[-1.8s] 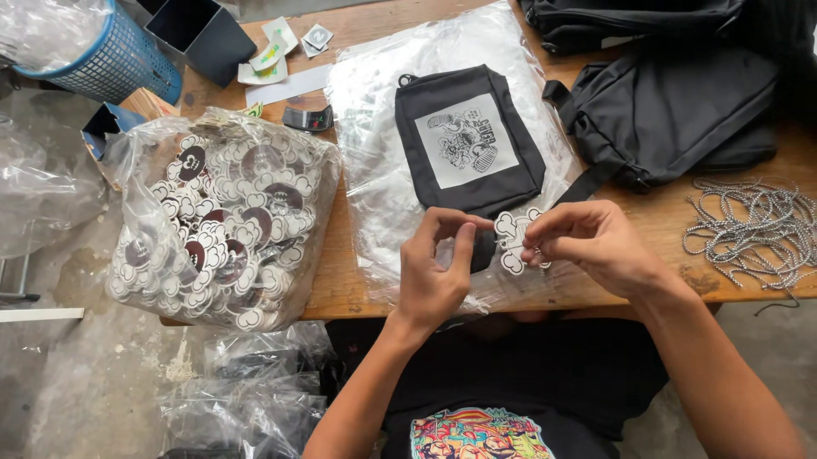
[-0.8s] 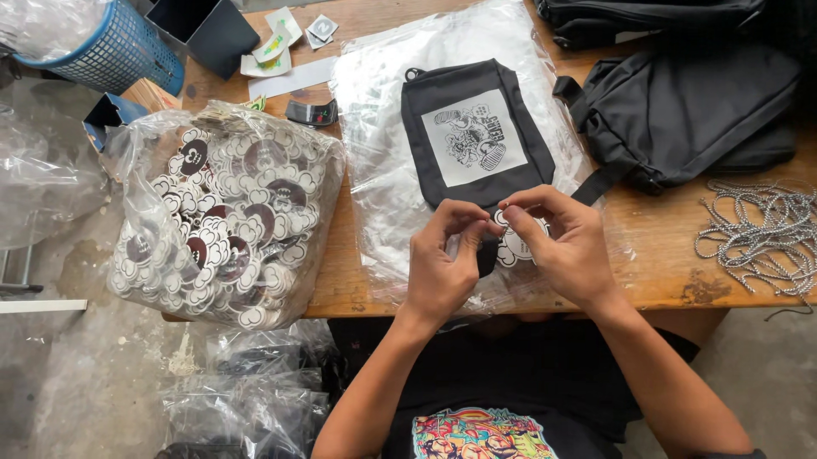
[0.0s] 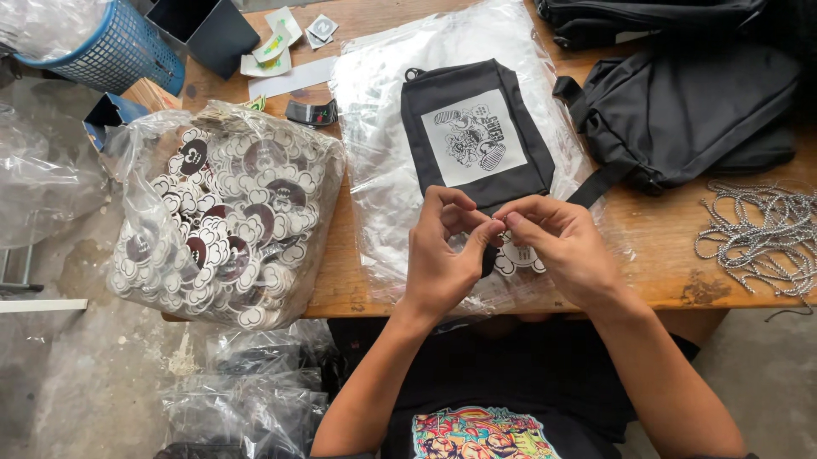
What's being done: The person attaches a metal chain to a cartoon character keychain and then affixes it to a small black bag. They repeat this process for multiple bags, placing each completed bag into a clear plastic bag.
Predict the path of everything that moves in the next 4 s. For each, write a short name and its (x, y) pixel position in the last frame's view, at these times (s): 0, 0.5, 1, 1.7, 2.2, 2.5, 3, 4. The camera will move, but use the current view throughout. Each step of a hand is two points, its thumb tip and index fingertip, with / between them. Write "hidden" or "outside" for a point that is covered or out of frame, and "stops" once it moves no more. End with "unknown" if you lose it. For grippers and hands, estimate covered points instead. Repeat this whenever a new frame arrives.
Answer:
left hand: (501, 221)/(472, 207) (494, 226)/(484, 212) (487, 224)/(496, 216) (482, 224)/(492, 214) (497, 230)/(507, 222) (486, 234)/(488, 236) (495, 247)/(499, 243) (484, 237)/(488, 244)
right hand: (509, 215)/(498, 212) (503, 223)/(497, 226) (511, 219)/(492, 231) (507, 224)/(497, 236) (513, 222)/(501, 234) (518, 230)/(518, 235) (506, 236)/(503, 246) (490, 239)/(493, 247)

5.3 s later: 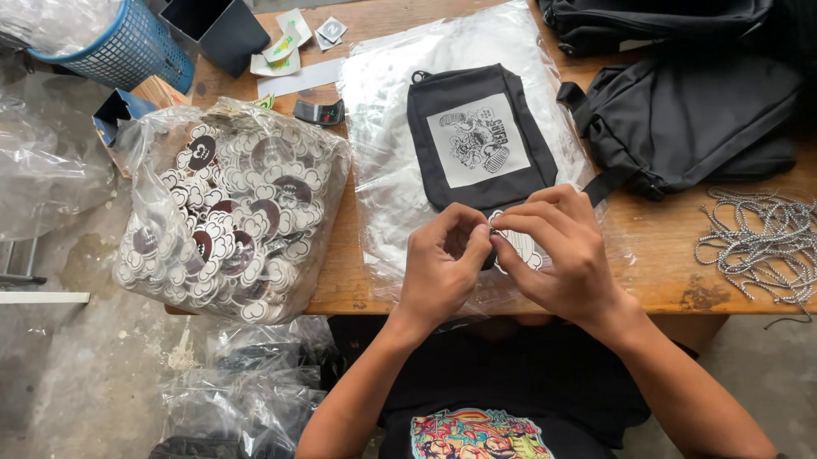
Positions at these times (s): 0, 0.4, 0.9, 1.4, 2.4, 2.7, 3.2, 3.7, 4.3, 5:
black pouch with white printed patch: (481, 143) (481, 142) (480, 142) (480, 141) (466, 146) (470, 158) (475, 148) (515, 111) (700, 211) (723, 215)
skull and crossbones cartoon tag: (518, 244) (514, 243) (511, 238) (512, 234) (515, 187) (472, 157) (473, 161) (519, 119) (705, 228) (763, 243)
black and white braided cord: (490, 229) (492, 228) (495, 220) (494, 218) (481, 221) (473, 208) (477, 206) (548, 184) (734, 302) (781, 327)
left hand: (484, 227)/(490, 233) (480, 232)/(483, 238) (479, 223)/(482, 226) (472, 222)/(478, 227) (487, 254)/(469, 244) (491, 262)/(478, 250) (450, 166)/(398, 150) (487, 136)/(485, 115) (468, 248)/(457, 229) (490, 236)/(457, 210)
right hand: (495, 229)/(495, 225) (503, 222)/(501, 228) (515, 212)/(510, 213) (511, 212)/(508, 208) (514, 170)/(496, 159) (460, 141)/(445, 131) (501, 152)/(550, 123) (573, 137)/(580, 100) (736, 246)/(753, 201) (778, 268)/(763, 236)

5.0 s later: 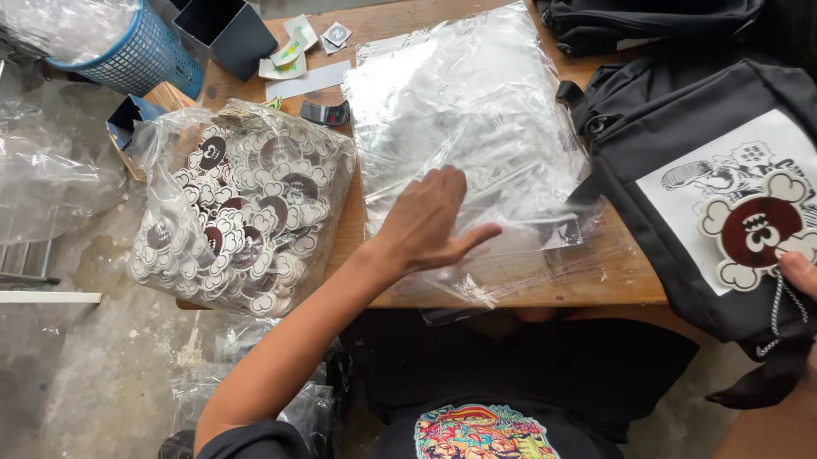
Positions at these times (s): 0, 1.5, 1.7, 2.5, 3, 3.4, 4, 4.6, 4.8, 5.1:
black pouch with white printed patch: (721, 204) hidden hidden (687, 283) (675, 282) (645, 273) (633, 257) (596, 324) (585, 322) (569, 280)
skull and crossbones cartoon tag: (761, 231) hidden hidden (716, 310) (702, 308) (666, 293) (655, 280) (624, 337) (611, 330) (585, 285)
black and white braided cord: (780, 312) hidden hidden (764, 385) (754, 377) (718, 357) (702, 339) (688, 380) (677, 372) (640, 337)
clear plastic packaging bag: (467, 153) (422, 117) (267, 166) (452, 141) (463, 149) (461, 133) (451, 121) (470, 159) stops
left hand: (492, 227)/(460, 203) (301, 113)/(312, 105) (416, 183)/(423, 183) (539, 185)/(529, 193) (510, 261)/(513, 270) (432, 92)/(427, 55) (465, 143)/(454, 137) (468, 250)/(453, 247) (461, 227)/(449, 227) (468, 226)/(454, 224)

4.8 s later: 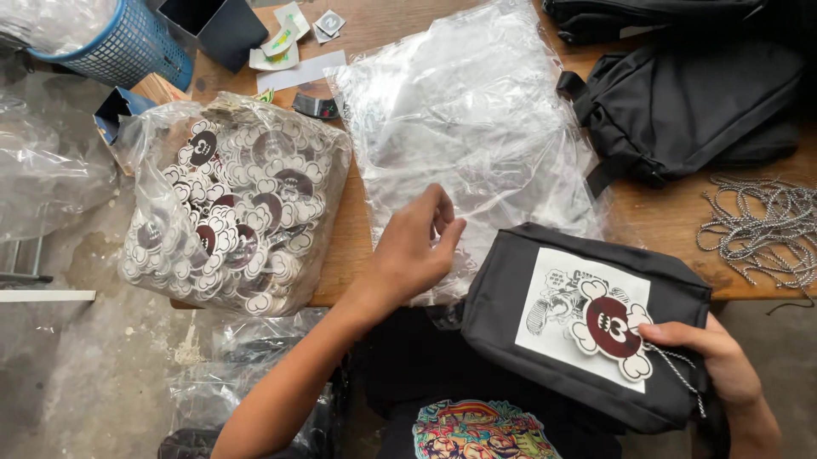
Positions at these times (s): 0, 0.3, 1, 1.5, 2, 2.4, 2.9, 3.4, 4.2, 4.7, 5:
black pouch with white printed patch: (587, 321) (572, 278) (507, 160) (469, 112) (488, 131) (484, 99) (490, 128) stops
skull and crossbones cartoon tag: (613, 328) (587, 282) (495, 162) (455, 109) (473, 132) (469, 99) (480, 136) stops
black and white braided cord: (680, 372) (643, 337) hidden hidden hidden hidden hidden hidden hidden hidden hidden
clear plastic packaging bag: (466, 153) (470, 151) (478, 150) (466, 140) (480, 155) (482, 150) (486, 155) (484, 161) (472, 169) stops
left hand: (461, 225)/(449, 225) (468, 224)/(454, 223) (442, 247)/(438, 218) (418, 261)/(439, 226) (402, 249)/(398, 236) (401, 245)/(406, 236) (383, 253)/(385, 240) (395, 293)/(381, 277) (322, 135)/(308, 133) (296, 91)/(292, 79) (291, 91)/(292, 82)
right hand: (641, 330)/(617, 294) (614, 295)/(606, 263) (523, 206)/(521, 197) (481, 159)/(479, 145) (495, 186)/(508, 192) (525, 162)/(516, 153) (553, 239)/(546, 194) (571, 293)/(612, 281) (382, 99)/(397, 93) (320, 103)/(320, 98) (324, 90)/(337, 97)

